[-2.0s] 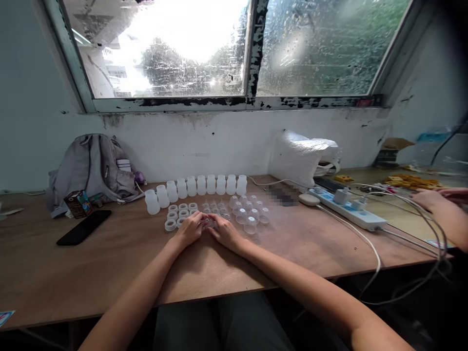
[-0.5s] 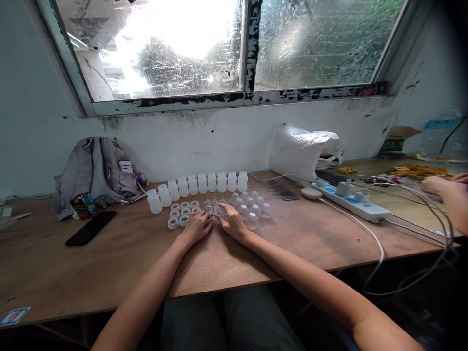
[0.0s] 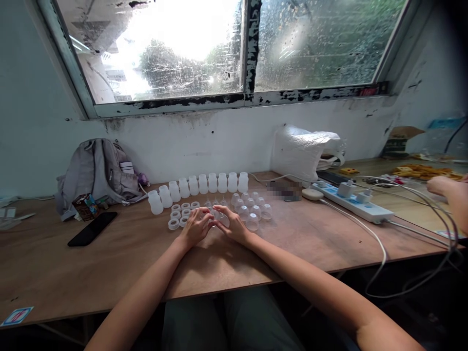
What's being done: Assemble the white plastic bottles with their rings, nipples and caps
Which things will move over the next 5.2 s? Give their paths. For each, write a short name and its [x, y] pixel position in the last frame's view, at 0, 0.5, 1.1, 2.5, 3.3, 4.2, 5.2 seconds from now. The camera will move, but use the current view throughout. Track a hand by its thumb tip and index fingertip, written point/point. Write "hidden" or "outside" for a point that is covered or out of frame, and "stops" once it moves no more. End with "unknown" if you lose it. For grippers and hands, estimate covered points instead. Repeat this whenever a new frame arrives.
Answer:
white plastic screw ring: hidden [197, 221] [200, 216] [199, 217] [205, 220] [213, 213] [214, 213]
white plastic screw ring: [207, 220] [176, 234] stops
left hand: [214, 223]/[214, 219] [178, 238]/[176, 237] [208, 211]/[207, 212] [205, 218]/[203, 214] [211, 228]/[209, 223] [210, 208]/[213, 208] [212, 207]/[216, 207]
right hand: [217, 224]/[215, 208] [220, 220]/[216, 215] [224, 220]/[217, 213] [218, 225]/[216, 220] [222, 221]/[217, 215] [220, 222]/[211, 209] [220, 216]/[216, 214]

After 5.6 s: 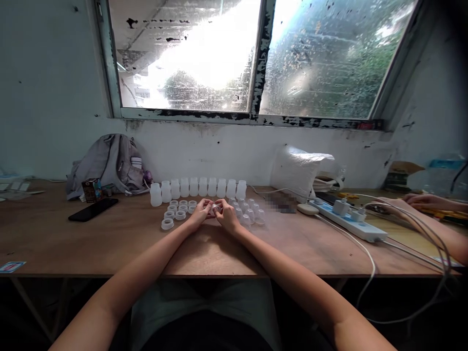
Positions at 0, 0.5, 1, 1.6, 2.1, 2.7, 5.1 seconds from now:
left hand: [214, 202]/[214, 204] [215, 208]/[219, 203] [217, 211]/[220, 200] [217, 211]/[222, 203] [210, 208]/[214, 203] [208, 198]/[211, 205] [161, 193]/[152, 192]
right hand: [215, 209]/[215, 204] [219, 205]/[220, 205] [221, 203]/[220, 200] [222, 206]/[221, 204] [219, 206]/[217, 203] [212, 208]/[214, 215] [216, 211]/[215, 212]

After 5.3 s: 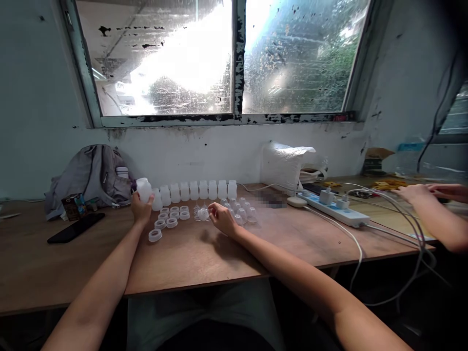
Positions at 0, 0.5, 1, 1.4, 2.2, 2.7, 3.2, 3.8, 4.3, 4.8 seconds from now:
white plastic bottle: [144, 190] [196, 210] [199, 213] stops
white plastic screw ring: [203, 214] [213, 205] [209, 209] [209, 209] [210, 207] [209, 207] [209, 207] stops
clear silicone nipple: [208, 212] [218, 203] [214, 206] [214, 206] [215, 205] [214, 205] [214, 205] [215, 208] stops
left hand: [155, 195]/[143, 191] [195, 219]/[197, 203] [196, 221]/[200, 207] [198, 219]/[199, 207] [200, 217]/[201, 208] [199, 216]/[201, 208] [200, 217]/[200, 208] [201, 220]/[202, 207] [201, 220]/[202, 208] [203, 221]/[202, 205]
right hand: [211, 212]/[209, 210] [222, 202]/[219, 200] [216, 207]/[214, 204] [216, 206]/[215, 205] [217, 203]/[217, 203] [217, 203]/[216, 202] [217, 203]/[217, 205] [216, 203]/[220, 211] [215, 204]/[219, 212] [215, 203]/[223, 214]

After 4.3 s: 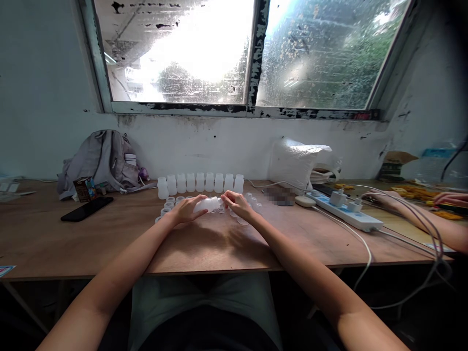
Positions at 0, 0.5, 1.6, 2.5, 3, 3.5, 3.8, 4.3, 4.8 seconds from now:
clear plastic dome cap: hidden hidden hidden [233, 205] [224, 198] [222, 201] [224, 205] [225, 208] [218, 197]
left hand: [207, 211]/[209, 200] [208, 212]/[209, 196] [211, 208]/[211, 193] [207, 209]/[206, 194] [209, 211]/[209, 196] [209, 213]/[208, 199] [210, 218]/[211, 204] [212, 222]/[213, 206] [204, 208]/[203, 195]
right hand: [222, 197]/[225, 205] [222, 195]/[229, 207] [219, 198]/[218, 198] [234, 199]/[242, 205] [227, 189]/[232, 204] [226, 193]/[230, 204] [227, 193]/[235, 208] [230, 200]/[232, 213] unknown

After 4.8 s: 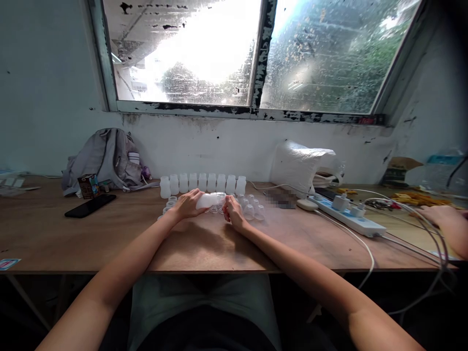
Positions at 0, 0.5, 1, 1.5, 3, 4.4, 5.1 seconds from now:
white plastic bottle: [206, 201] [157, 180] [156, 188] stops
white plastic screw ring: [216, 199] [156, 170] [155, 179] stops
white plastic screw ring: hidden [180, 210] [180, 210] [180, 210] [208, 212] [212, 212] [214, 214]
clear silicone nipple: [222, 198] [155, 166] [154, 175] stops
clear plastic dome cap: [221, 198] [155, 167] [154, 176] stops
left hand: [206, 208]/[206, 195] [165, 187]/[155, 182] [165, 195]/[150, 187] [179, 192]/[176, 196] [213, 217]/[213, 215] [212, 219]/[218, 208] [215, 219]/[217, 212]

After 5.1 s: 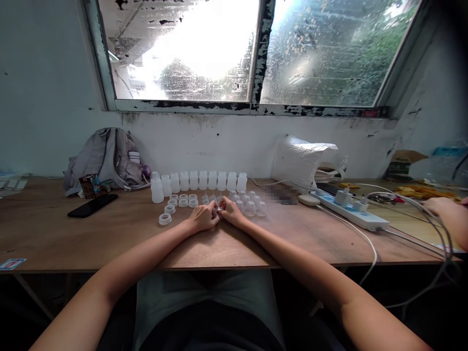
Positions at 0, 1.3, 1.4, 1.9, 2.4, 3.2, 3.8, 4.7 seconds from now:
white plastic bottle: [166, 185] [166, 185] [166, 185] [166, 185] [167, 183] [202, 194] [211, 207] [208, 201]
white plastic screw ring: [216, 212] [209, 204] [209, 203] [209, 203] [207, 205] [215, 194] [224, 188] [218, 197]
clear silicone nipple: [218, 211] [211, 205] [211, 204] [213, 207] [212, 207] [220, 197] [230, 188] [224, 196]
left hand: [217, 216]/[218, 209] [213, 202]/[207, 208] [212, 199]/[207, 207] [208, 194]/[204, 195] [171, 180]/[171, 178] [197, 184]/[198, 183] [216, 210]/[207, 189] [210, 208]/[210, 197]
right hand: [220, 210]/[221, 207] [212, 209]/[215, 213] [212, 207]/[215, 213] [214, 209]/[217, 213] [212, 211]/[216, 214] [222, 198]/[221, 201] [232, 190]/[230, 191] [228, 195]/[226, 194]

